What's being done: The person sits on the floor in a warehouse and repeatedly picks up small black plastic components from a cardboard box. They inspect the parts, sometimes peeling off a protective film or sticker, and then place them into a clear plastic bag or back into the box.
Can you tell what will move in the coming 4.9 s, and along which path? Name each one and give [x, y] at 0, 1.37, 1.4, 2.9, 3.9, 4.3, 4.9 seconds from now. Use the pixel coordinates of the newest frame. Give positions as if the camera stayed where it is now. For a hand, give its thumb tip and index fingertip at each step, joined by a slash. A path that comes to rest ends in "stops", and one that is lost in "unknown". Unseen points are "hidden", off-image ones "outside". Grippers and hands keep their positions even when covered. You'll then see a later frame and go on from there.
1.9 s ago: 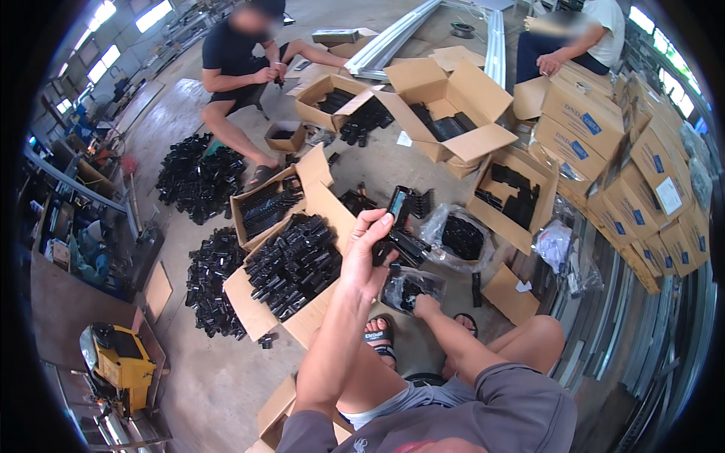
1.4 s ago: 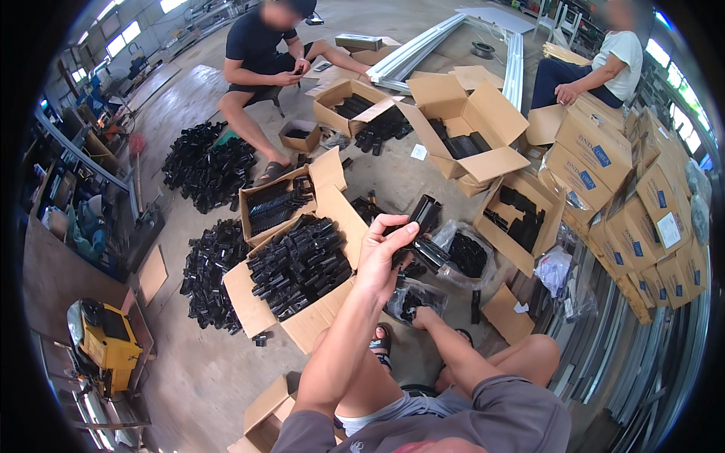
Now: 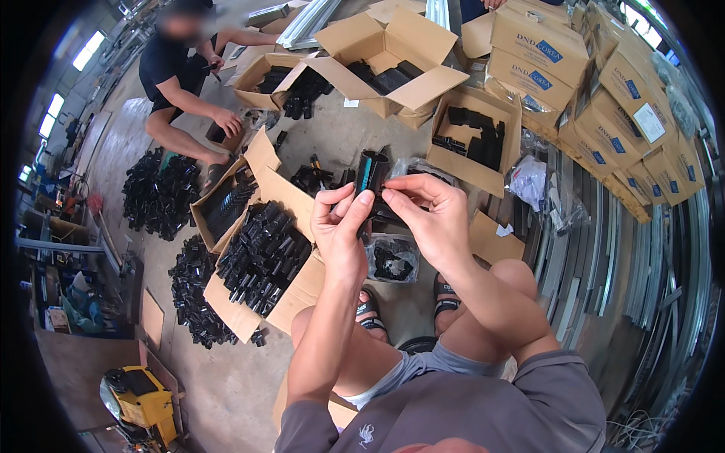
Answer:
black three-way pipe joint: [370, 190] [392, 180] [392, 178] [385, 178] [438, 207] [431, 202] [420, 207]
left hand: [364, 196]/[350, 190] [395, 198]/[375, 189] [395, 198]/[376, 189] [385, 196]/[364, 187] [432, 240]/[418, 203] [419, 225]/[401, 191] [403, 231]/[394, 196]
right hand: [389, 196]/[388, 187] [413, 187]/[407, 180] [416, 186]/[409, 177] [399, 194]/[395, 185] [487, 153]/[464, 175] [484, 155]/[457, 178] [475, 165]/[448, 191]

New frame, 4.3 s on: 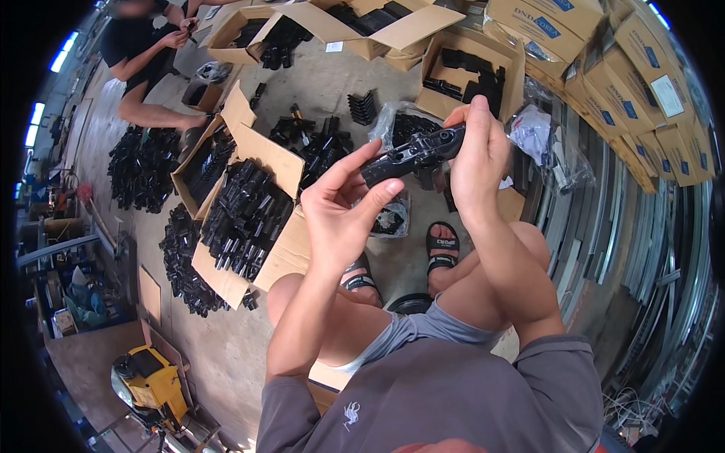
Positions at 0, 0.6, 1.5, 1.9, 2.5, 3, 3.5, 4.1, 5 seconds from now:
black three-way pipe joint: [415, 155] [401, 161] [382, 152] [353, 150] [356, 157] [351, 144] [380, 161] [382, 140] [377, 125]
left hand: [399, 184]/[377, 142] [379, 191]/[368, 148] [361, 174]/[339, 141] [346, 165]/[333, 143] [364, 165]/[349, 146] [350, 158]/[336, 139] [376, 176]/[359, 146] [358, 153]/[340, 136] [352, 155]/[355, 139]
right hand: [481, 100]/[448, 126] [471, 112]/[436, 142] [458, 99]/[435, 106] [430, 145]/[429, 144] [435, 150]/[435, 151] [406, 116]/[402, 113] [399, 146]/[395, 134] [401, 143]/[418, 73] [383, 111]/[396, 82]

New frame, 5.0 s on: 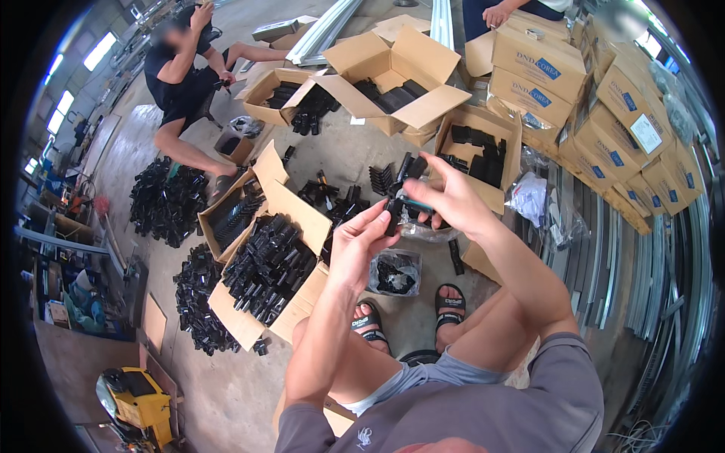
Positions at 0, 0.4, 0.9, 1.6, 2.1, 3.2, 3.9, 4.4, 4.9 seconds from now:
black three-way pipe joint: [404, 193] [371, 168] [348, 168] [351, 166] [363, 172] [395, 180] stops
left hand: [384, 214]/[386, 203] [357, 196]/[370, 185] [335, 197]/[352, 184] [339, 196]/[354, 184] [353, 202]/[366, 190] [394, 212]/[384, 193] [398, 213]/[384, 195] stops
right hand: [411, 181]/[419, 158] [405, 251]/[406, 248] [406, 285]/[403, 284] [402, 279]/[403, 277] [417, 180]/[412, 173] [410, 199]/[409, 190] [409, 202]/[410, 194] stops

